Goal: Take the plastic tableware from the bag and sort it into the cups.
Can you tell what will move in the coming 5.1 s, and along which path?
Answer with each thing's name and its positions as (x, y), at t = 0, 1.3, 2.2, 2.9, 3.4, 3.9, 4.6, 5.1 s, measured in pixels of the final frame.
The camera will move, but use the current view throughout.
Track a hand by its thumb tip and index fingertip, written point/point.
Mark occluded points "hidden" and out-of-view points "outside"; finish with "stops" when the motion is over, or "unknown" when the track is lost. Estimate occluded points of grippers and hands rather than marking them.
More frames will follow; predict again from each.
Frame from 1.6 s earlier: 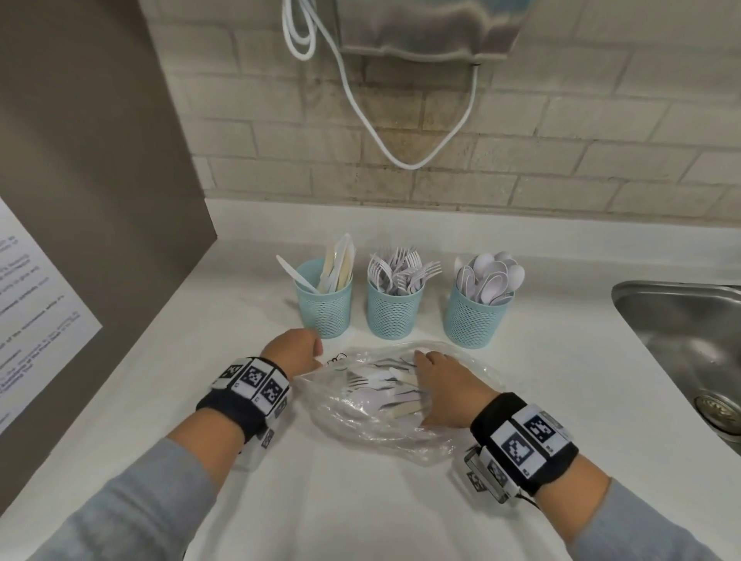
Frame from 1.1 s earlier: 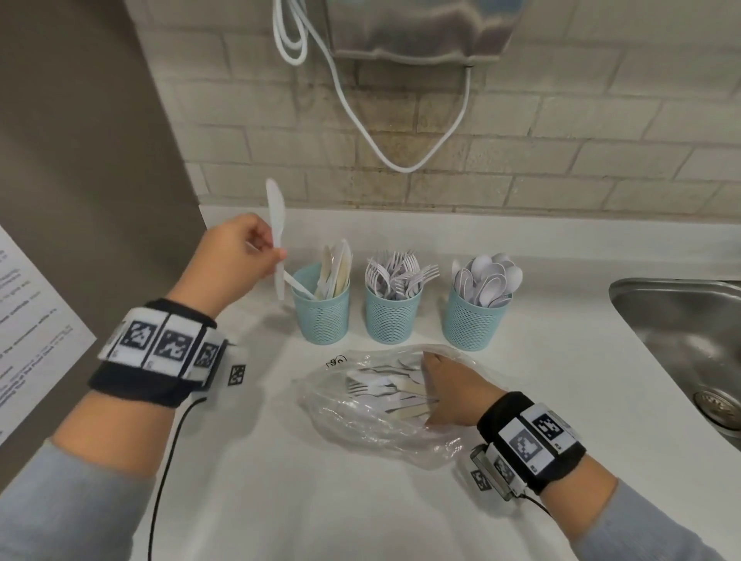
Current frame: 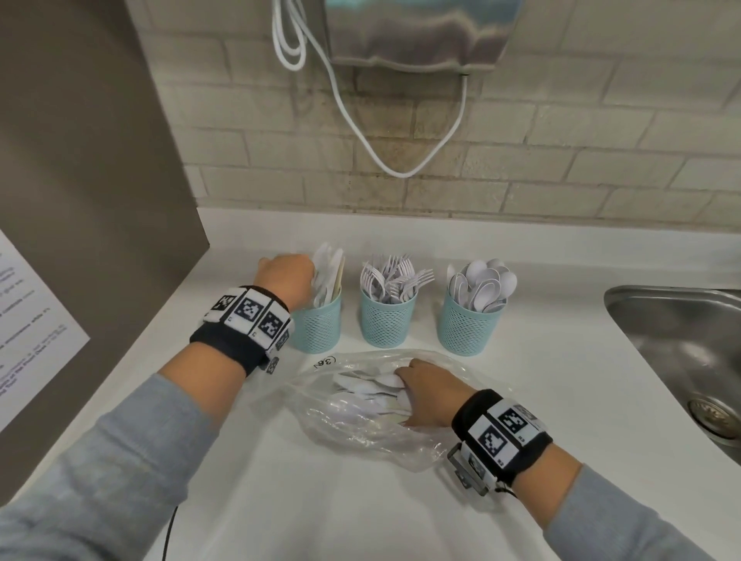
clear plastic bag: (373, 411) (380, 430) (384, 426) (407, 417) stops
bunch of plastic cutlery, mostly spoons: (376, 391) (363, 421) (411, 340) (411, 359) (436, 334) (436, 334) (432, 343) (444, 351)
bunch of white plastic forks: hidden hidden hidden hidden hidden hidden (402, 310) (363, 273)
left hand: (307, 285)/(312, 278) (337, 436)/(340, 345) (355, 439)/(361, 342) (440, 374)/(422, 279) (379, 350)/(386, 321) (425, 304)/(435, 289) (404, 274)/(411, 269) (349, 229)/(363, 214)
right hand: (396, 422)/(397, 380) (393, 437)/(386, 420) (387, 366)/(392, 342) (387, 389)/(390, 368) (409, 357)/(411, 334) (405, 359)/(409, 333) (407, 360)/(401, 348) (414, 364)/(404, 340)

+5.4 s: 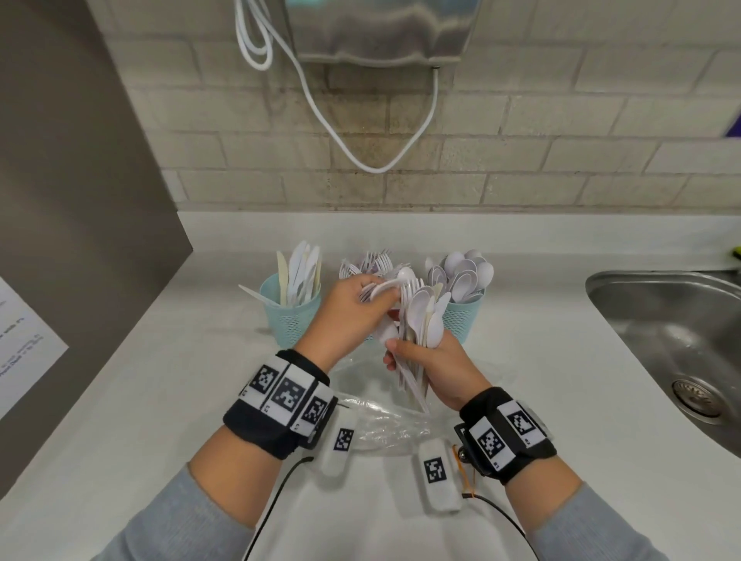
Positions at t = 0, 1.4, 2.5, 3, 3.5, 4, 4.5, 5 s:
bunch of plastic cutlery, mostly spoons: (417, 338) (417, 335) (422, 334) (420, 336) (423, 333) (437, 325) (428, 335) (443, 328)
bunch of white plastic forks: (376, 291) (347, 231) (374, 226) (375, 234) (388, 254) (373, 261) stops
bunch of white and cream plastic knives: hidden hidden hidden hidden hidden hidden (396, 237) (405, 292)
left hand: (397, 287)/(401, 291) (316, 190)/(313, 199) (384, 223)/(380, 230) (372, 218)/(379, 224) (402, 256)/(373, 220) (393, 246)/(389, 232) (388, 186)/(404, 200) (434, 315)/(427, 306)
right hand: (388, 343)/(385, 320) (391, 339)/(390, 322) (401, 342)/(400, 325) (398, 345)/(400, 328) (399, 341)/(398, 322) (409, 323)/(407, 301) (403, 340)/(401, 330) (412, 341)/(418, 331)

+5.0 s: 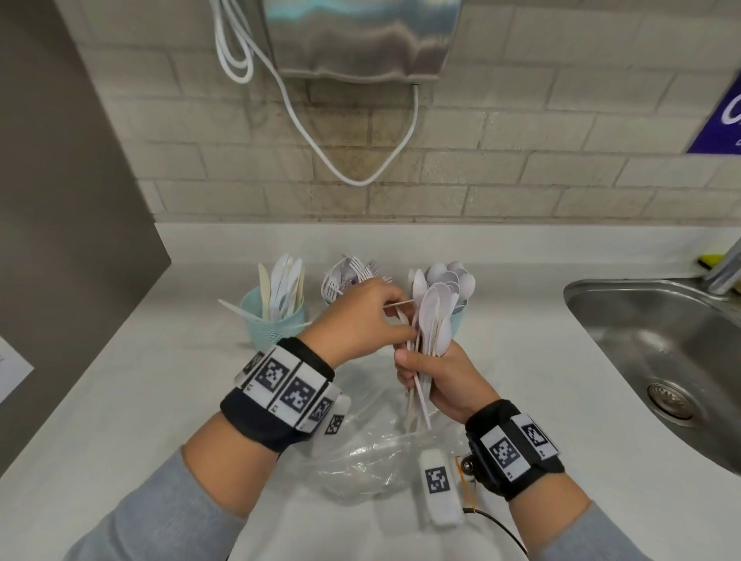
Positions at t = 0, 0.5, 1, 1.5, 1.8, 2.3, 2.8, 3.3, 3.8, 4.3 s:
bunch of plastic cutlery, mostly spoons: (426, 341) (422, 346) (419, 345) (401, 349) (400, 356) (402, 359) (403, 362) (388, 381) (382, 369) (384, 363)
bunch of white and cream plastic knives: (388, 305) (378, 314) (376, 317) (323, 237) (375, 297) (377, 319) (382, 326) (369, 338) (337, 307) (353, 300)
left hand: (418, 328)/(411, 320) (420, 329)/(410, 315) (406, 322)/(404, 320) (335, 222)/(340, 229) (412, 317)/(400, 313) (393, 339)/(395, 332) (398, 351)/(385, 346) (363, 363)/(354, 362) (352, 332)/(342, 329) (382, 324)/(376, 314)
right hand: (396, 355)/(402, 344) (399, 354)/(397, 341) (400, 365)/(389, 336) (379, 355)/(382, 357) (372, 361)/(380, 353) (371, 367)/(374, 339) (371, 379)/(378, 365) (359, 408)/(355, 365) (374, 404)/(371, 383) (368, 390)/(371, 380)

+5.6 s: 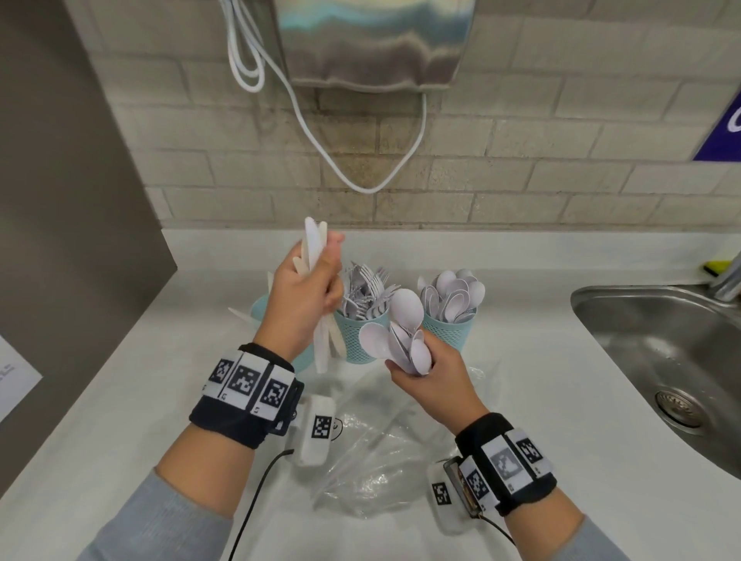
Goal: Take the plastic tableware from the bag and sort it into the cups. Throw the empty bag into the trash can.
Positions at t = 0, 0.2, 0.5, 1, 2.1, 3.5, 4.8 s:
clear plastic bag: (382, 445) (382, 445) (382, 445) (382, 445) (382, 445) (382, 445) (418, 452)
bunch of plastic cutlery, mostly spoons: (403, 345) (417, 340) (423, 344) (425, 344) (484, 239) (447, 292) (451, 302)
bunch of white and cream plastic knives: (318, 289) (350, 300) (373, 311) (379, 309) (264, 241) (292, 297) (288, 301)
left hand: (332, 240)/(341, 242) (386, 290)/(389, 292) (407, 320)/(403, 323) (402, 320)/(411, 311) (268, 190)/(279, 222) (298, 250)/(303, 270) (370, 462)/(362, 425)
right hand: (389, 364)/(399, 349) (386, 357)/(392, 347) (387, 364)/(401, 358) (386, 371)/(395, 348) (444, 249)/(461, 249) (423, 272)/(443, 239) (448, 440)/(421, 400)

